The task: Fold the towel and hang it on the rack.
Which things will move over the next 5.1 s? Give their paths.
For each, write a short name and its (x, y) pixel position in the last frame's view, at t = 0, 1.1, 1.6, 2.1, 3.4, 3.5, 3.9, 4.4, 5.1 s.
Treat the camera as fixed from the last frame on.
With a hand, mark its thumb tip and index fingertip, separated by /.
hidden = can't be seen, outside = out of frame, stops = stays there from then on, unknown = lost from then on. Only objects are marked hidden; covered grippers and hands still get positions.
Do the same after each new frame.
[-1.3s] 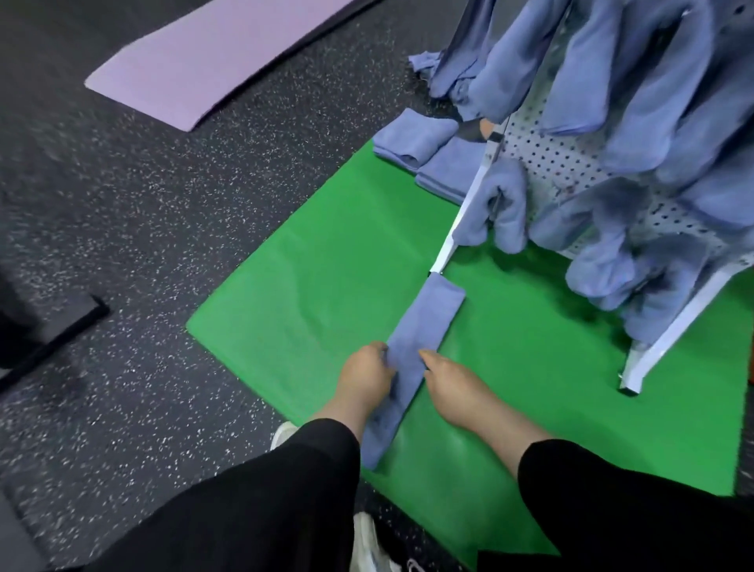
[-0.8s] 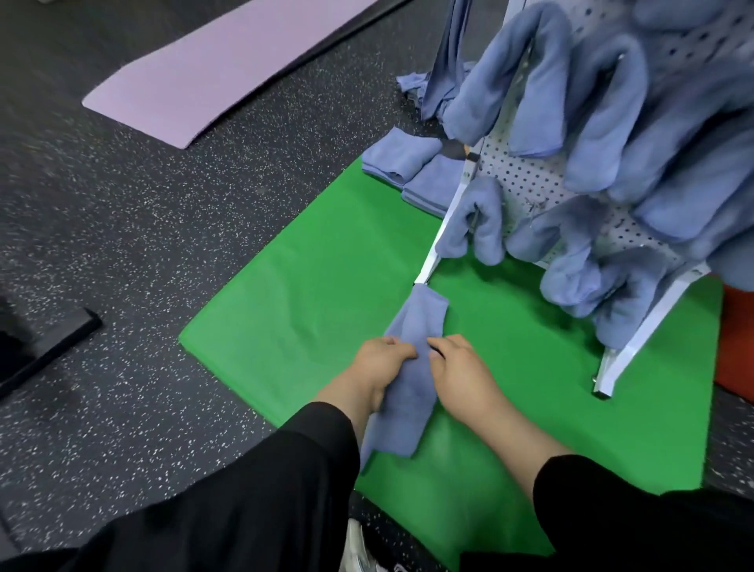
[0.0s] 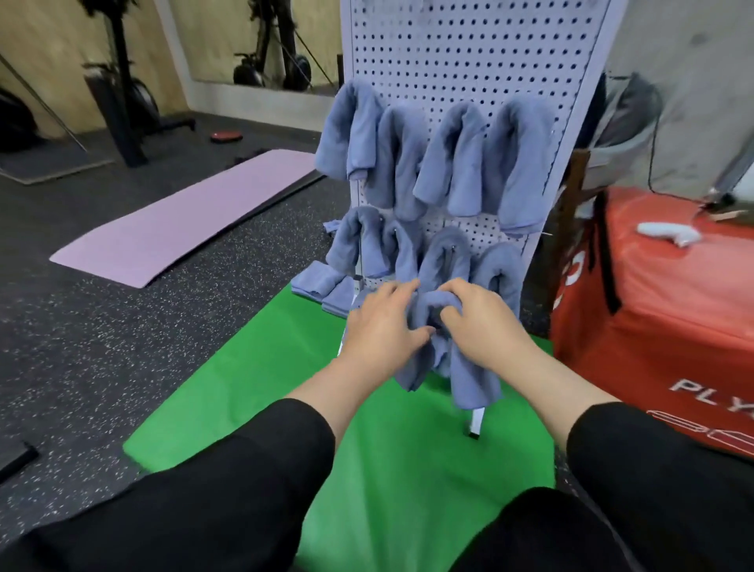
folded blue towel: (434, 309) outside outside outside hidden hidden hidden hidden outside
folded blue towel: hidden hidden hidden hidden (306, 441) (308, 442) (316, 437) (361, 383) (436, 285)
left hand: (427, 329)/(414, 287) outside outside (567, 62)/outside (282, 434)/(276, 428) (289, 444)/(280, 442) (310, 441)/(303, 446) (331, 363)/(365, 374) (412, 299)/(399, 295)
right hand: (451, 310)/(443, 305) outside outside (603, 34)/outside (322, 430)/(323, 419) (321, 439)/(322, 424) (325, 440)/(326, 427) (344, 398)/(357, 382) (460, 294)/(444, 281)

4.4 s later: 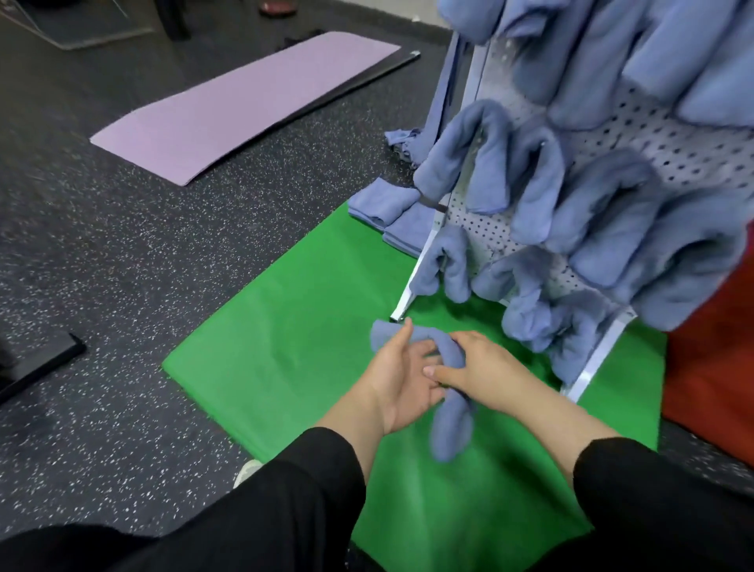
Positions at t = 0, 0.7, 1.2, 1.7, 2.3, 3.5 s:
folded blue towel: (450, 356) (716, 261) outside hidden hidden hidden
left hand: (414, 323)/(458, 346) (643, 278)/(632, 270) outside unknown
right hand: (426, 371)/(440, 349) outside/(737, 256) outside unknown

